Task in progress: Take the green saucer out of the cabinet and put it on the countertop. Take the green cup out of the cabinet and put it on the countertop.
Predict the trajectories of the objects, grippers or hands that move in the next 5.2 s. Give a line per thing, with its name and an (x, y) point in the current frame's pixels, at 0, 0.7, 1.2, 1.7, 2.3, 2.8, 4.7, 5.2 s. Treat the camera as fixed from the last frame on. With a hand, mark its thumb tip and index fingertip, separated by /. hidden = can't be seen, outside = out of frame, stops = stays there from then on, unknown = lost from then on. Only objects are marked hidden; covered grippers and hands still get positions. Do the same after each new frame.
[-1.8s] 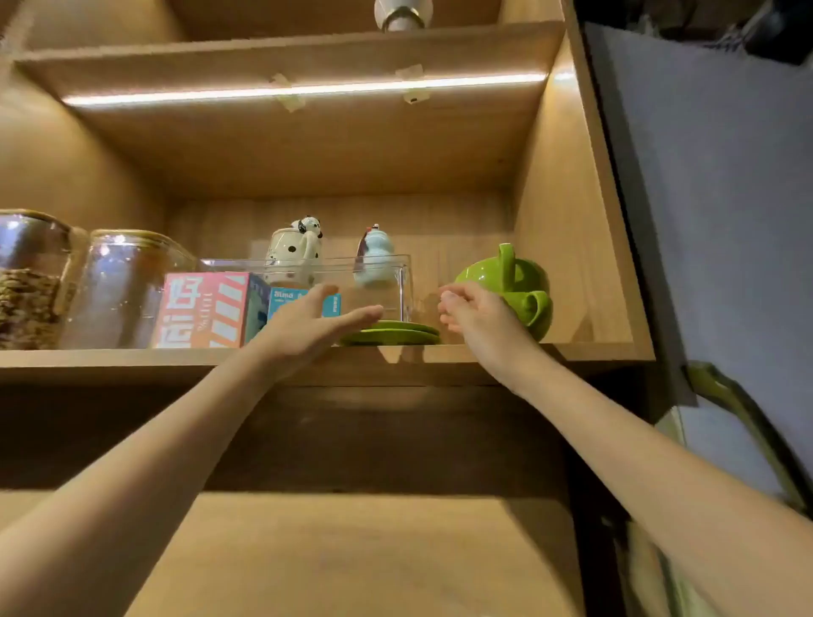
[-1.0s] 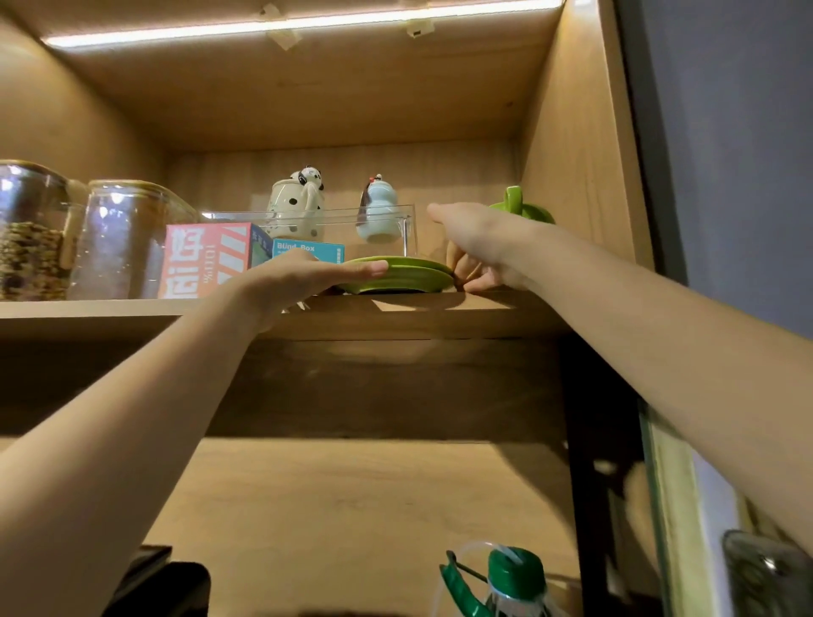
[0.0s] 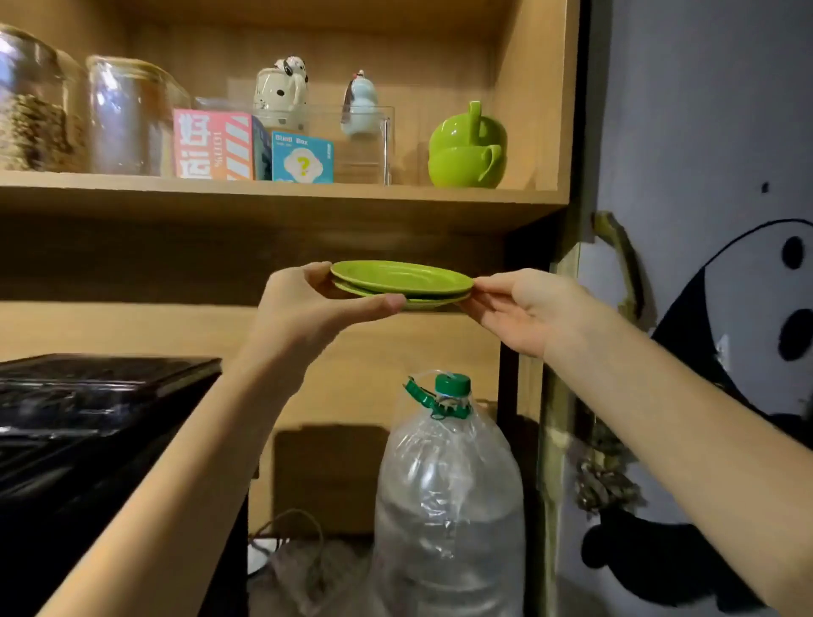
green saucer: (401, 276) outside outside outside stops
green cup: (467, 132) hidden hidden hidden hidden hidden (472, 127) (477, 93)
green cup: (466, 167) hidden hidden hidden hidden hidden (470, 166) (476, 148)
left hand: (404, 308)/(380, 283) outside/(304, 612) outside outside outside outside/(434, 616) unknown
right hand: (469, 287)/(457, 281) outside outside outside outside outside/(427, 585) (515, 116)/(504, 147) (541, 72)/(520, 124)

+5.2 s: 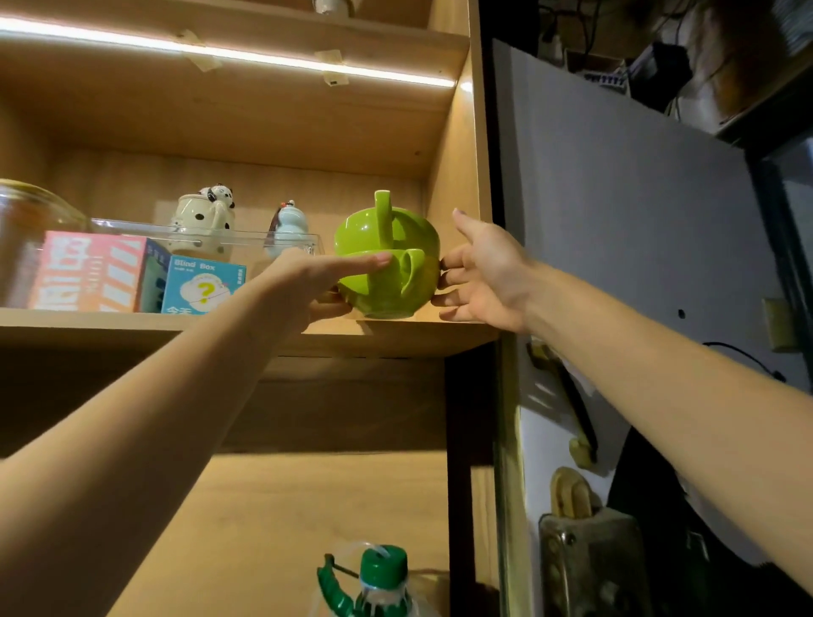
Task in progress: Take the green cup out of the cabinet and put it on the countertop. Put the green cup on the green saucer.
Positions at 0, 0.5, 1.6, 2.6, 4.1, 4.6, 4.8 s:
green cup: (386, 232) (377, 422) outside outside stops
green cup: (387, 285) (372, 526) hidden hidden hidden hidden hidden
left hand: (394, 259)/(362, 269) (375, 493)/(353, 460) unknown
right hand: (449, 215)/(438, 260) (502, 412)/(439, 454) outside outside unknown

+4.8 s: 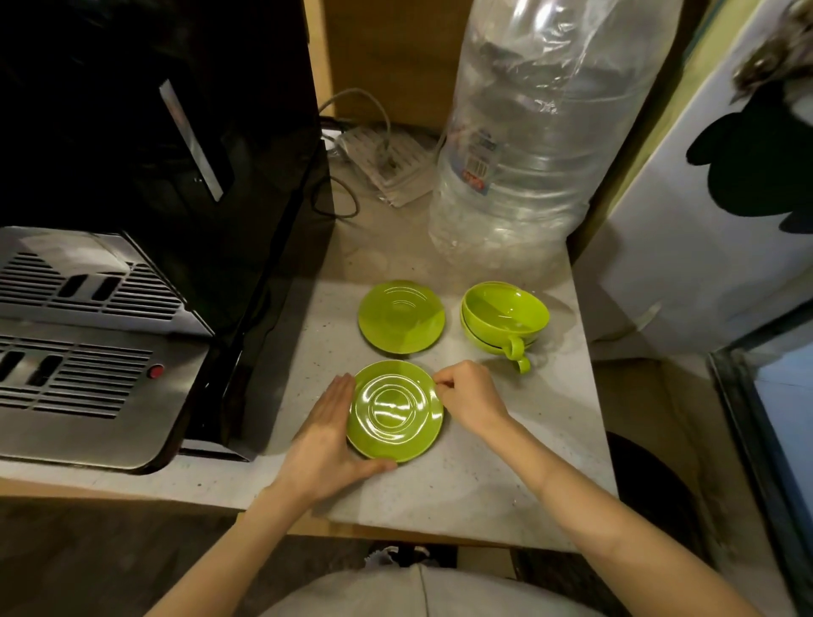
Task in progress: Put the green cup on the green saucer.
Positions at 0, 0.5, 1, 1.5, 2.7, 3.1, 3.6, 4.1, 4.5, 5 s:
green cup: (504, 312) (504, 312) (504, 312) (504, 306) (403, 298) stops
green cup: (497, 343) (497, 343) (497, 343) (497, 343) (497, 343) (497, 343) (503, 316) (501, 316) (437, 321) (383, 392)
left hand: (399, 465)/(355, 373) (415, 442)/(366, 353) (476, 304)/(476, 309) (480, 313)/(484, 305) (382, 316)/(363, 296) (402, 295)/(398, 283) (488, 337)/(467, 322) (485, 336)/(470, 317) (420, 355)/(399, 326) (367, 428)/(345, 396)
right hand: (450, 389)/(446, 400) (452, 381)/(448, 367) (567, 335)/(555, 341) (535, 317)/(538, 313) (433, 308)/(438, 298) (459, 290)/(454, 292) (530, 319)/(529, 318) (531, 333)/(523, 325) (471, 332)/(462, 326) (418, 394)/(412, 388)

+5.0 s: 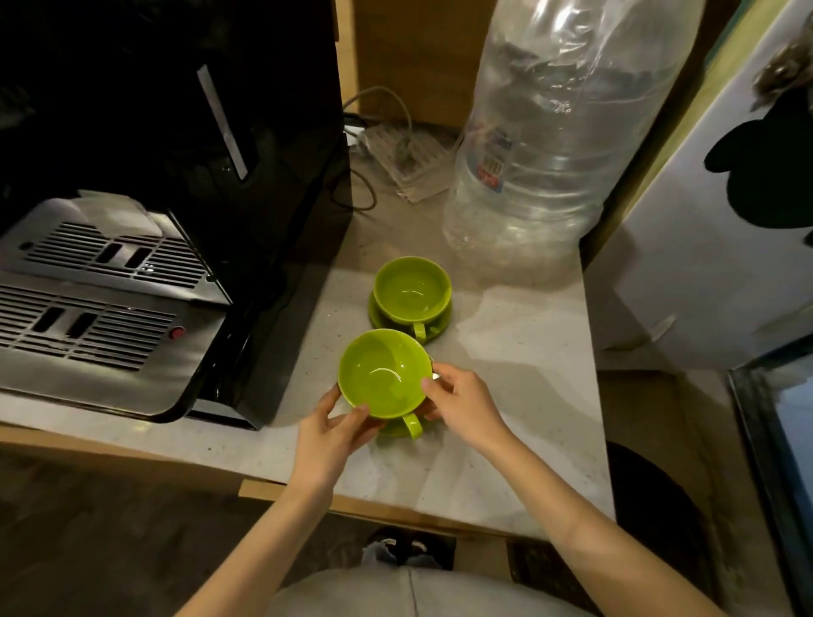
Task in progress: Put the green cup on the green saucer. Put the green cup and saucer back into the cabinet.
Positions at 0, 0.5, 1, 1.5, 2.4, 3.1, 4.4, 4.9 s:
green saucer: (391, 425) (391, 425) (391, 425) (393, 420) (461, 326) hidden hidden hidden
green cup: (385, 374) (395, 375) (396, 375) (396, 379) (472, 269) hidden hidden hidden
left hand: (367, 406)/(349, 376) (378, 407)/(363, 383) (351, 374)/(353, 382) (363, 409)/(355, 394) (419, 297)/(431, 273) unknown
right hand: (419, 379)/(414, 374) (432, 380)/(426, 373) (450, 375)/(441, 383) (438, 394)/(439, 387) (523, 304)/(531, 298) outside unknown

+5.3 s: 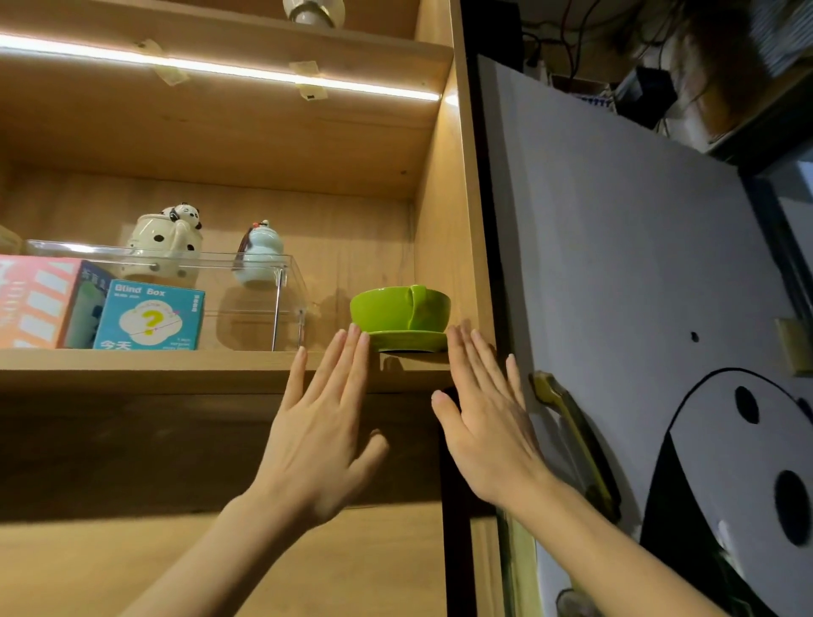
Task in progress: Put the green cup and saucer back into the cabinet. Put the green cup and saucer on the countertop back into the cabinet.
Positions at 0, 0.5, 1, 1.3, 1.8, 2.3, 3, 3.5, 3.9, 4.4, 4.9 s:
green cup: (400, 310) (398, 318) (393, 319) (379, 313) stops
left hand: (386, 426)/(367, 331) (390, 427)/(370, 338) (391, 413)/(367, 315) (389, 392)/(372, 330) (164, 566)/(225, 614) unknown
right hand: (437, 383)/(453, 317) (431, 373)/(441, 319) (431, 376)/(433, 322) (429, 398)/(431, 332) (409, 590)/(382, 589) unknown

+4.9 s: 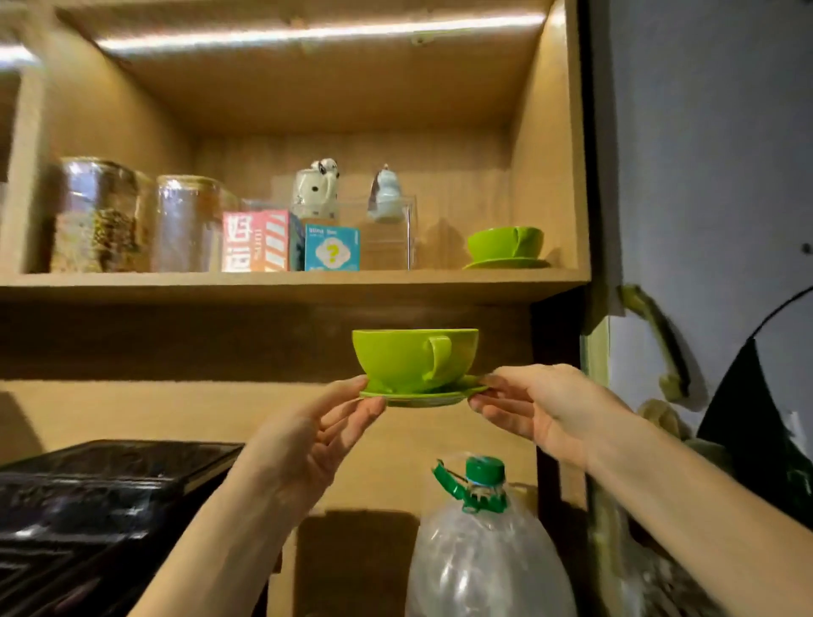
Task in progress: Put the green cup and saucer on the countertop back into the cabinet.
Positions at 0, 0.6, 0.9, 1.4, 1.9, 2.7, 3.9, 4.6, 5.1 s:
green saucer: (506, 263) (506, 263) (506, 263) (506, 263) (506, 263) (506, 263) (522, 263) (510, 261) (511, 261)
green saucer: (419, 394) (422, 239) (413, 250) (412, 261) (411, 260) (404, 262) (397, 265) (404, 264) (404, 264)
green cup: (415, 357) (416, 209) (412, 224) (407, 239) (411, 240) (405, 244) stops
left hand: (369, 390)/(376, 390) (382, 233)/(386, 237) (382, 245)/(378, 247) (382, 256)/(375, 260) (395, 262)/(381, 225) (389, 285)/(373, 244) (443, 289)/(429, 232) (488, 289)/(478, 243) (489, 299)/(490, 242)
right hand: (483, 377)/(477, 390) (466, 243)/(460, 244) (460, 250)/(457, 251) (452, 261)/(445, 272) (440, 276)/(435, 241) (413, 293)/(401, 250) (462, 292)/(470, 270) (528, 274)/(514, 244) (530, 290)/(526, 240)

